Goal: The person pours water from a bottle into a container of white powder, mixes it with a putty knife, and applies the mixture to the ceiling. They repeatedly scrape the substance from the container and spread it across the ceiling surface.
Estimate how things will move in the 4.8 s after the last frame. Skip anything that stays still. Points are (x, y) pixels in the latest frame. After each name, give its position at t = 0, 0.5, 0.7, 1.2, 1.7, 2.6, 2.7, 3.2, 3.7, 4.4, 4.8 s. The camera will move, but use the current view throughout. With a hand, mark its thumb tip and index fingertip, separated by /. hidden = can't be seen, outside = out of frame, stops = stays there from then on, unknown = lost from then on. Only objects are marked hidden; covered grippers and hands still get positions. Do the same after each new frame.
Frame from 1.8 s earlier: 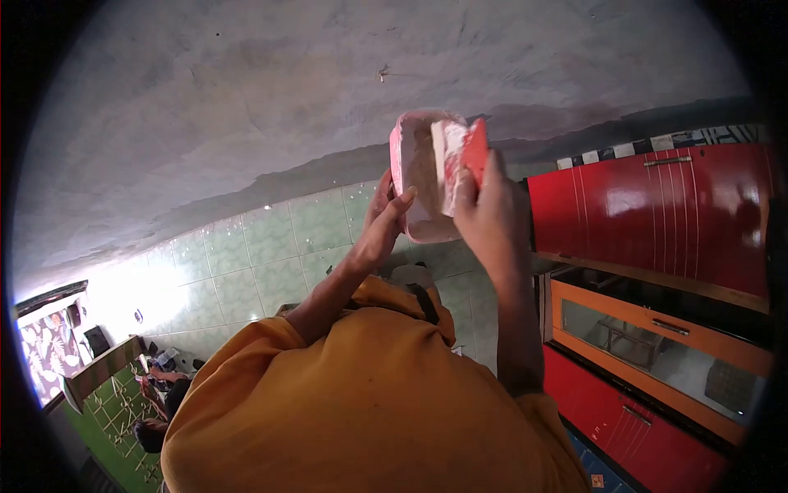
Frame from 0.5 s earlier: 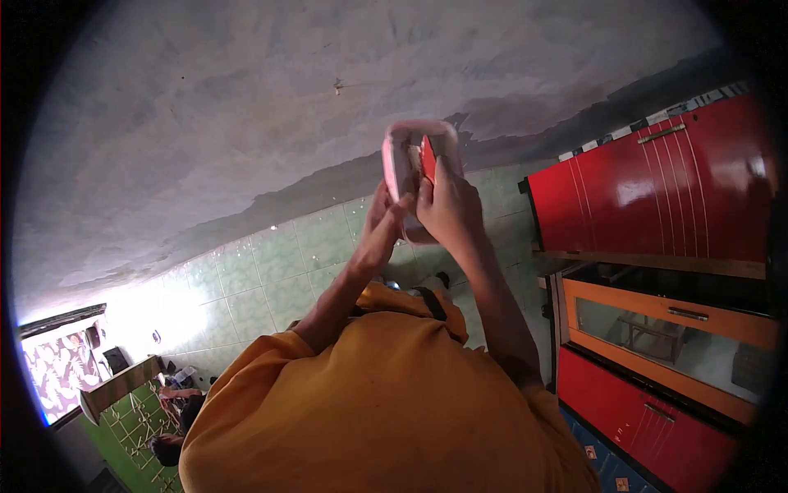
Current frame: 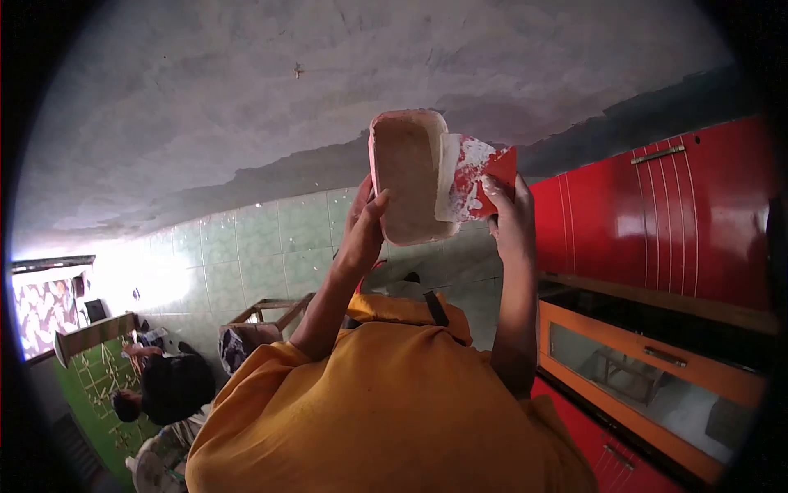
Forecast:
pink rectangular plastic container: (411, 176) (396, 232) (378, 248) (384, 269) (383, 279) (391, 282) (392, 277) (398, 240) (421, 281) (443, 308) (431, 301)
red plastic putty knife: (474, 177) (475, 205) (453, 212) (419, 136) (414, 134) (455, 117) (448, 132) (440, 215) (518, 269) (541, 256) (527, 276)
left hand: (384, 195)/(391, 171) (375, 246)/(374, 225) (360, 258)/(361, 243) (372, 278)/(372, 266) (372, 290)/(370, 278) (380, 293)/(376, 279) (383, 288)/(377, 275) (384, 252)/(383, 235) (387, 292)/(402, 265) (400, 323)/(415, 280) (417, 309)/(404, 247)
right hand: (488, 178)/(486, 175) (487, 213)/(483, 209) (459, 216)/(459, 212) (422, 146)/(417, 133) (418, 145)/(411, 132) (461, 130)/(455, 114) (455, 143)/(449, 128) (457, 213)/(448, 206) (524, 292)/(523, 275) (543, 284)/(547, 271) (547, 273)/(559, 245)

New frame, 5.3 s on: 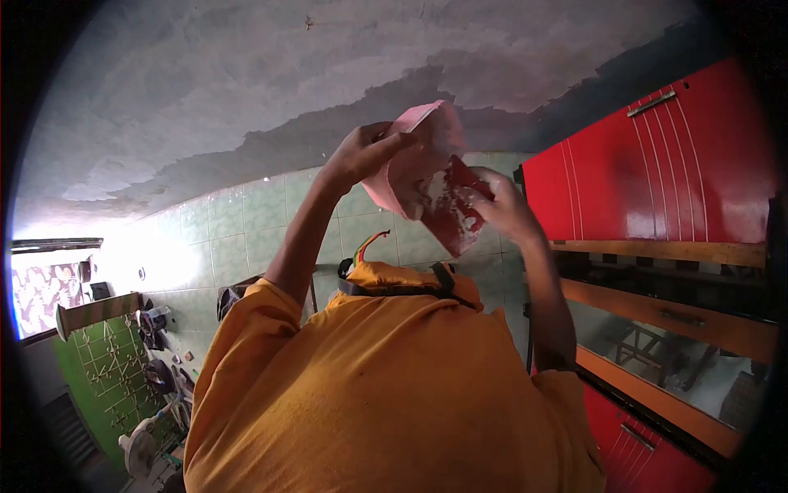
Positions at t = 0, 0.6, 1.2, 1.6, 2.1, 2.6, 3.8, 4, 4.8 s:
pink rectangular plastic container: (414, 160) (381, 181) (385, 220) (377, 221) (376, 225) (384, 223) (384, 225) (384, 226) (399, 227)
red plastic putty knife: (451, 205) (443, 188) (439, 78) (436, 82) (440, 86) (443, 81) (435, 96) (424, 122) (448, 100)
left hand: (410, 138)/(409, 133) (360, 181)/(361, 181) (369, 223)/(372, 221) (361, 223)/(363, 222) (360, 227)/(361, 227) (369, 225)/(369, 226) (371, 224)/(370, 225) (372, 226)/(369, 226) (386, 228)/(384, 225)
right hand: (461, 192)/(458, 174) (450, 184)/(445, 178) (438, 91)/(439, 76) (440, 98)/(438, 82) (442, 101)/(443, 85) (447, 97)/(445, 81) (436, 109)/(434, 95) (429, 130)/(424, 117) (450, 112)/(448, 98)

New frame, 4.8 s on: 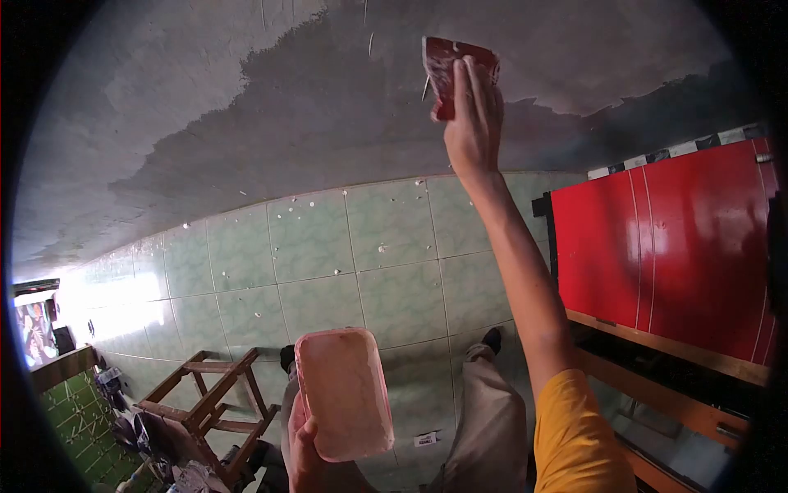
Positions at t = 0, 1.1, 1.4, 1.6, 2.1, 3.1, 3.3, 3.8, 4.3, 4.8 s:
pink rectangular plastic container: (345, 393) (360, 384) (357, 389) (352, 392) (309, 407) (245, 421) (248, 423) (262, 418) (229, 448) hidden
red plastic putty knife: (456, 73) (467, 101) (469, 131) (462, 84) (382, 39) (345, 39) (331, 74) (423, 60) (308, 395) outside
left hand: (312, 418)/(315, 377) (333, 406)/(331, 373) (329, 416)/(329, 375) (324, 415)/(326, 380) (276, 431)/(289, 391) (206, 444)/(231, 397) (210, 448)/(236, 397) (223, 443)/(246, 397) (189, 477)/(208, 423) unknown
right hand: (459, 104)/(456, 67) (467, 122)/(465, 95) (475, 151)/(472, 122) (465, 103)/(459, 71) (392, 68)/(373, 23) (374, 72)/(345, 29) (348, 92)/(318, 61) (439, 81)/(418, 46) (322, 431)/(322, 373) outside

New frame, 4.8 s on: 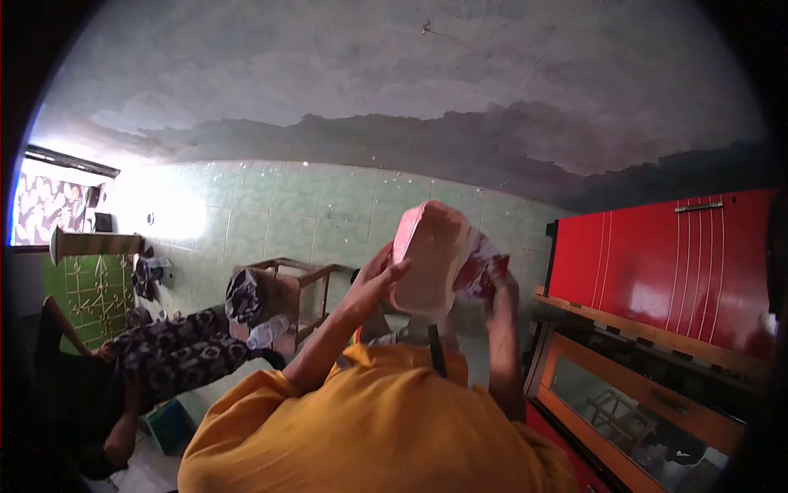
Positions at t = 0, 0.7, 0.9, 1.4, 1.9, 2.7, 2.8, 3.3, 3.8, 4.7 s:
pink rectangular plastic container: (430, 258) (479, 265) (480, 281) (473, 269) (470, 256) (437, 245) (434, 235) (409, 237) (421, 250) (405, 264)
red plastic putty knife: (479, 269) (515, 255) (521, 259) (575, 264) (545, 258) (465, 311) (465, 308) (470, 247) (485, 139) (466, 143)
left hand: (405, 262)/(413, 244) (442, 271)/(456, 246) (440, 282)/(460, 258) (447, 275)/(437, 221) (472, 262)/(451, 197) (425, 229)/(420, 226) (422, 226)/(413, 220) (382, 237)/(383, 229) (405, 251)/(404, 246) (391, 266)/(388, 257)
right hand: (492, 265)/(488, 255) (513, 291)/(526, 270) (518, 288)/(528, 268) (598, 266)/(609, 244) (565, 248)/(572, 227) (482, 298)/(471, 287) (483, 294)/(470, 285) (484, 247)/(476, 232) (483, 156)/(489, 144) (469, 153)/(467, 139)

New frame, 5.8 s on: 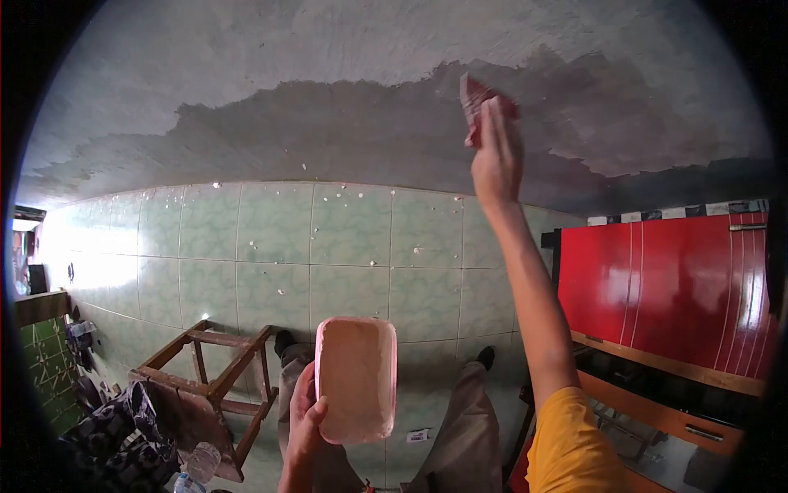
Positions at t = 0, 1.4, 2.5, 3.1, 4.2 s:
pink rectangular plastic container: (356, 380) (370, 393) (322, 372) (339, 378) (558, 414)
red plastic putty knife: (483, 107) (490, 147) (429, 112) (503, 75) (636, 383)
left hand: (326, 403)/(320, 360) (339, 418)/(332, 374) (282, 391)/(295, 352) (301, 400)/(307, 357) (547, 470)/(504, 388)
right hand: (485, 136)/(488, 102) (487, 163)/(491, 146) (434, 134)/(434, 105) (503, 100)/(506, 66) (650, 389)/(644, 376)

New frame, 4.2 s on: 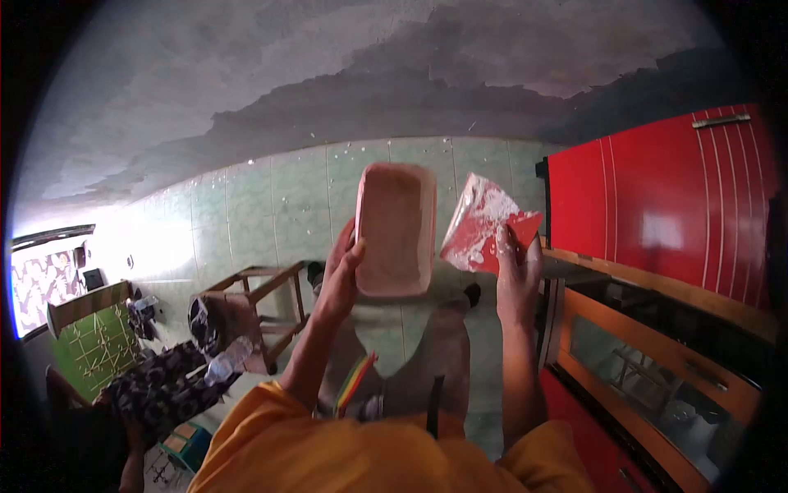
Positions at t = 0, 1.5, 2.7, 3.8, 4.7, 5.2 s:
pink rectangular plastic container: (395, 229) (419, 185) (225, 132) (229, 162) (211, 178) (189, 175)
red plastic putty knife: (488, 224) (530, 157) (188, 100) (186, 103) (155, 112) (154, 147)
left hand: (361, 246)/(367, 216) (398, 273)/(349, 183) (180, 201)/(224, 132) (179, 226)/(217, 144) (144, 242)/(206, 145) (137, 238)/(189, 145)
right hand: (505, 232)/(506, 224) (529, 192)/(543, 124) (181, 126)/(206, 77) (179, 120)/(203, 102) (147, 127)/(175, 117) (151, 192)/(172, 153)

